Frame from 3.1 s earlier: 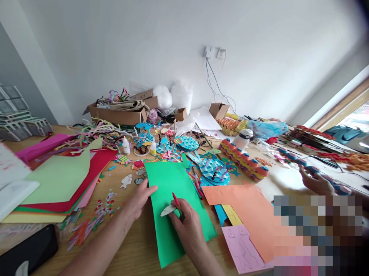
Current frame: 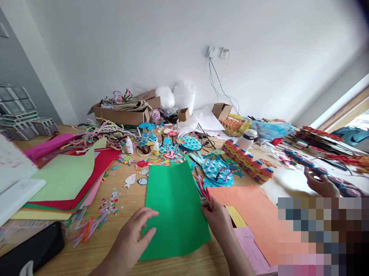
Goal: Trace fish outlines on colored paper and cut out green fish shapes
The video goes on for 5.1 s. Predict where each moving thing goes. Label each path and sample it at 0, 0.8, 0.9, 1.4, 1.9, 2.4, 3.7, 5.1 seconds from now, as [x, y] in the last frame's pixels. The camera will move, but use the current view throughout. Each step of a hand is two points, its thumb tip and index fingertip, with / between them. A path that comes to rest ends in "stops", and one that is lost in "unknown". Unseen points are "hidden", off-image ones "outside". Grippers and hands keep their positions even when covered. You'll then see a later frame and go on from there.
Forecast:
white paper fish template: [204, 202] [166, 217] [160, 222] [159, 226] [160, 226] [157, 234] [155, 237] [161, 238]
red and white pen: [209, 197] [171, 227] [164, 234] [180, 222] [178, 223] [167, 239] [169, 237] [185, 222]
left hand: [155, 226]/[160, 215] [155, 219]/[156, 212] [157, 220]/[158, 215] [154, 231]/[153, 227] [152, 225]/[151, 223] [142, 245]/[154, 236] [180, 158]/[179, 164] [153, 242]/[163, 245]
right hand: [204, 206]/[201, 206] [174, 217]/[169, 223] [167, 221]/[163, 224] [170, 225]/[169, 220] [170, 224]/[167, 230] [173, 232]/[161, 234] [171, 236]/[160, 237] [177, 226]/[173, 228]

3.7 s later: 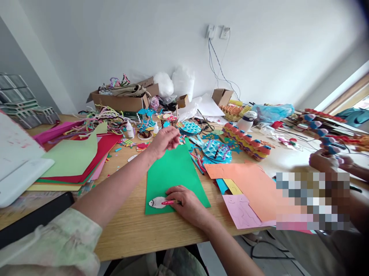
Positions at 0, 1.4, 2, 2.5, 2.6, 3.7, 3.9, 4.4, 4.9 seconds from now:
red and white pen: [171, 202] [184, 189] [169, 200] [169, 201] [169, 202] [195, 203] [186, 202] [176, 216] [175, 214]
left hand: [178, 131]/[177, 137] [156, 206]/[165, 208] [152, 200]/[159, 206] [152, 202]/[160, 207] [153, 202]/[161, 207] [157, 201]/[159, 208] stops
right hand: [172, 202]/[163, 202] [178, 193]/[174, 194] [167, 200]/[167, 207] [168, 200]/[165, 206] [168, 200]/[166, 206] [191, 188]/[184, 184] [180, 197]/[177, 187] [165, 207]/[160, 207] [165, 206]/[161, 207]

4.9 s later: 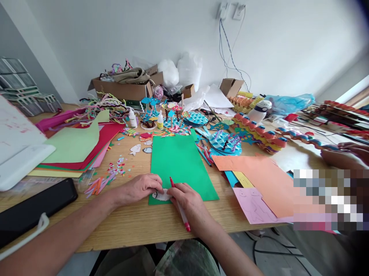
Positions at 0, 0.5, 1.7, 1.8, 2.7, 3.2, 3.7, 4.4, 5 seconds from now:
red and white pen: [180, 205] [203, 190] [181, 200] [178, 198] [172, 201] stops
left hand: [160, 191]/[164, 197] [161, 193]/[164, 198] [158, 193]/[161, 200] [159, 192]/[160, 200] [156, 192]/[156, 200] stops
right hand: [169, 197]/[165, 197] [185, 186]/[180, 187] [167, 197]/[163, 198] [164, 197]/[161, 199] [161, 198]/[158, 200] [161, 199]/[156, 202] stops

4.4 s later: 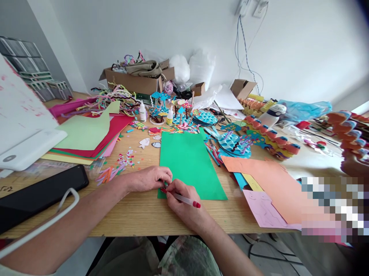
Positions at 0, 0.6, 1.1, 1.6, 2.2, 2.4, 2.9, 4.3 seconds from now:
red and white pen: [182, 198] [183, 199] [187, 200] [193, 201] [183, 199] [184, 200] [191, 202] [193, 200]
left hand: [165, 187]/[165, 194] [165, 187]/[165, 194] [165, 187]/[169, 194] [166, 186]/[170, 194] [165, 186]/[166, 194] [166, 187]/[167, 195] [171, 188]/[172, 194] [173, 192]/[172, 196]
right hand: [171, 193]/[168, 195] [172, 195]/[168, 197] [176, 197]/[171, 199] [178, 197]/[175, 199] [171, 195]/[166, 196] [173, 195]/[167, 197] [179, 198]/[175, 201] [182, 198]/[180, 201]

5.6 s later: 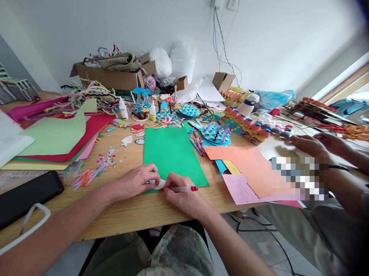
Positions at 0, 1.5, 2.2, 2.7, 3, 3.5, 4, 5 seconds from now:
red and white pen: [180, 189] [185, 181] [187, 179] [186, 180] [186, 181] [191, 183] stops
left hand: [158, 185]/[158, 188] [161, 184]/[161, 190] [161, 185]/[164, 189] [160, 185]/[165, 187] [160, 185]/[165, 188] [160, 185]/[165, 188] [160, 185]/[165, 188] [162, 185]/[170, 188]
right hand: [169, 189]/[167, 192] [174, 185]/[170, 187] [176, 182]/[173, 184] [175, 184]/[172, 185] [177, 184]/[174, 186] [181, 185]/[180, 188] [183, 186]/[181, 188] [184, 186]/[182, 188]

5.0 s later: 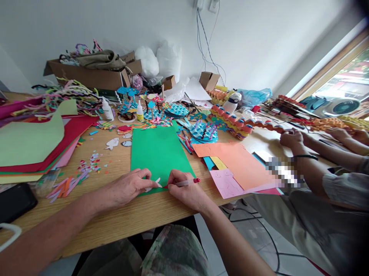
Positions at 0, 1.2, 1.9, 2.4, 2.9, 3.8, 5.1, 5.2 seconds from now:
red and white pen: [182, 184] [177, 181] [177, 177] [176, 177] [176, 177] [176, 175] [171, 178] [173, 175]
left hand: [150, 187]/[160, 189] [152, 187]/[160, 190] [151, 188]/[159, 189] [150, 187]/[158, 187] [151, 187]/[158, 187] [150, 187]/[158, 188] [147, 186]/[152, 190] [147, 187]/[151, 189]
right hand: [173, 186]/[171, 189] [167, 182]/[165, 184] [168, 179]/[167, 180] [169, 179]/[167, 181] [168, 178]/[167, 179] [167, 177]/[166, 179] [163, 181]/[161, 183] [164, 179]/[162, 181]

